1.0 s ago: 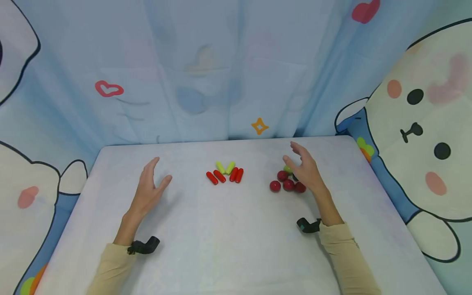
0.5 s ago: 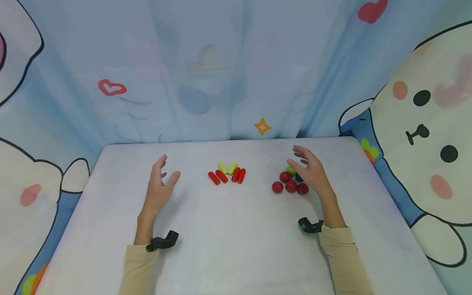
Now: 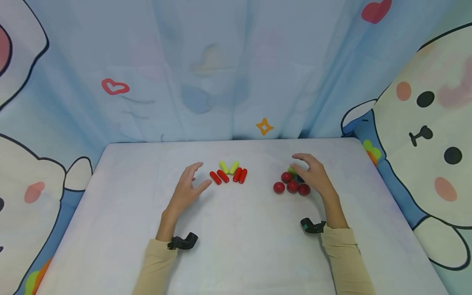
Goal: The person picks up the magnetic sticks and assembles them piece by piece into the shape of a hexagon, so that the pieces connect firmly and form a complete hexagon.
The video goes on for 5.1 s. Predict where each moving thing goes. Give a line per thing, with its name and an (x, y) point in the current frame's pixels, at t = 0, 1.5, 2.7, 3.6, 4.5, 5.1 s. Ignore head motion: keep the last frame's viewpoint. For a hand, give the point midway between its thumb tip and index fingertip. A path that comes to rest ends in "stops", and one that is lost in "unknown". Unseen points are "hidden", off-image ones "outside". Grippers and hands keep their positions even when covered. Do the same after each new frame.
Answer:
red magnetic stick: (215, 178) (207, 178) (198, 172) (199, 176) (212, 179) (214, 179)
green magnetic ball: (292, 171) (293, 169) (282, 155) (251, 169) (232, 177) (231, 178)
left hand: (222, 172) (225, 181) (216, 170) (213, 174) (227, 177) (229, 178)
right hand: (303, 160) (302, 167) (294, 152) (268, 164) (247, 175) (246, 176)

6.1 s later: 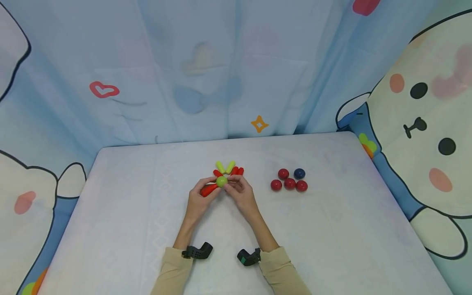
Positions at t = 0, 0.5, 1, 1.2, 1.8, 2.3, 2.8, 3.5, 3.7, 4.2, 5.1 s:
green magnetic ball: (222, 182) (216, 182) (211, 181) (211, 181) (212, 184) (213, 186) stops
red magnetic stick: (240, 172) (240, 172) (240, 172) (240, 172) (242, 173) (244, 177) (240, 173) (229, 180) (228, 181) (226, 182) (222, 183)
right hand: (239, 180) (237, 180) (252, 174) (249, 175) (250, 179) (255, 180) (257, 172) (244, 178) (243, 179) (242, 180) (239, 180)

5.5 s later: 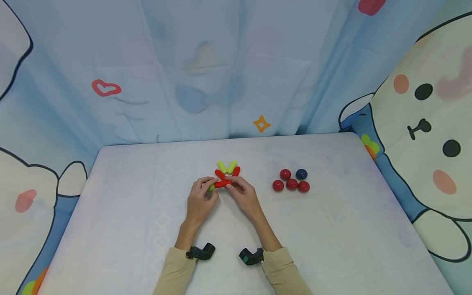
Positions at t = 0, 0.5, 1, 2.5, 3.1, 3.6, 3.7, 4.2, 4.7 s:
red magnetic stick: (200, 196) (191, 196) (182, 197) (179, 196) stops
red magnetic stick: (221, 184) (220, 185) (210, 181) stops
dark blue magnetic ball: (302, 175) (302, 175) (302, 175) (302, 175) (302, 175) (302, 174) (302, 174) (292, 155) (243, 168)
left hand: (230, 184) (233, 184) (224, 179) stops
right hand: (239, 181) (238, 182) (240, 180) (260, 167) (314, 164) (311, 169) (312, 168) (306, 152) (259, 163)

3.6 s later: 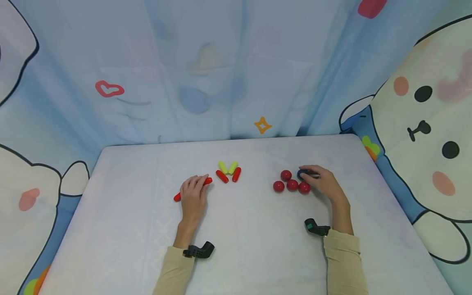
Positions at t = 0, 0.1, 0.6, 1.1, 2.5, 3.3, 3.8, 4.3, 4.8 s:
dark blue magnetic ball: (302, 175) (302, 174) (293, 156) (244, 169) (220, 183) (211, 181) stops
right hand: (312, 170) (312, 169) (306, 153) (260, 164) (237, 181) (247, 180) (251, 178) (252, 178) (247, 175)

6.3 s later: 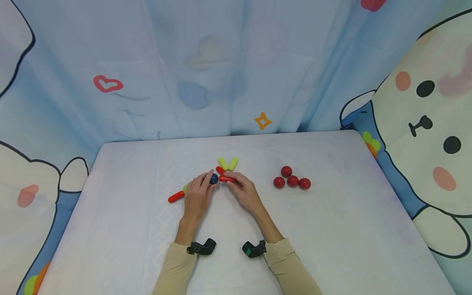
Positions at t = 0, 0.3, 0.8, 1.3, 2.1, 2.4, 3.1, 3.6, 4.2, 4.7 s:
red magnetic stick: (176, 197) (176, 197) (168, 202) (164, 205) (160, 206) stops
green magnetic ball: (187, 189) (187, 189) (180, 195) (176, 198) stops
dark blue magnetic ball: (213, 179) (213, 179) (199, 176) (195, 178) hidden hidden hidden hidden hidden (195, 179)
red magnetic stick: (227, 179) (227, 179) (215, 176) (210, 177) stops
red magnetic ball: (279, 183) (279, 183) (279, 183) (279, 183) (279, 183) (279, 183) (279, 183) (276, 181) (268, 177) (266, 177)
left hand: (229, 177) (229, 177) (223, 175) stops
right hand: (239, 178) (239, 178) (241, 175) (242, 175) (251, 170) (249, 172) (266, 170) (281, 175) (277, 176) (275, 175)

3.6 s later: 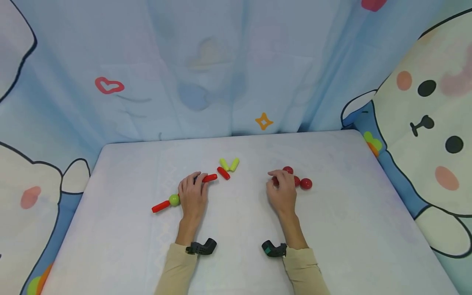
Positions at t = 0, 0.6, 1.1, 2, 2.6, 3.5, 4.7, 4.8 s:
red magnetic ball: (277, 181) (270, 177) (267, 177) (252, 178) (237, 178) (229, 179) (219, 180) (219, 180)
left hand: (221, 177) (222, 178) (223, 177) (229, 180) stops
right hand: (282, 176) (279, 176) (276, 175) (264, 176) (250, 174) (241, 177) stops

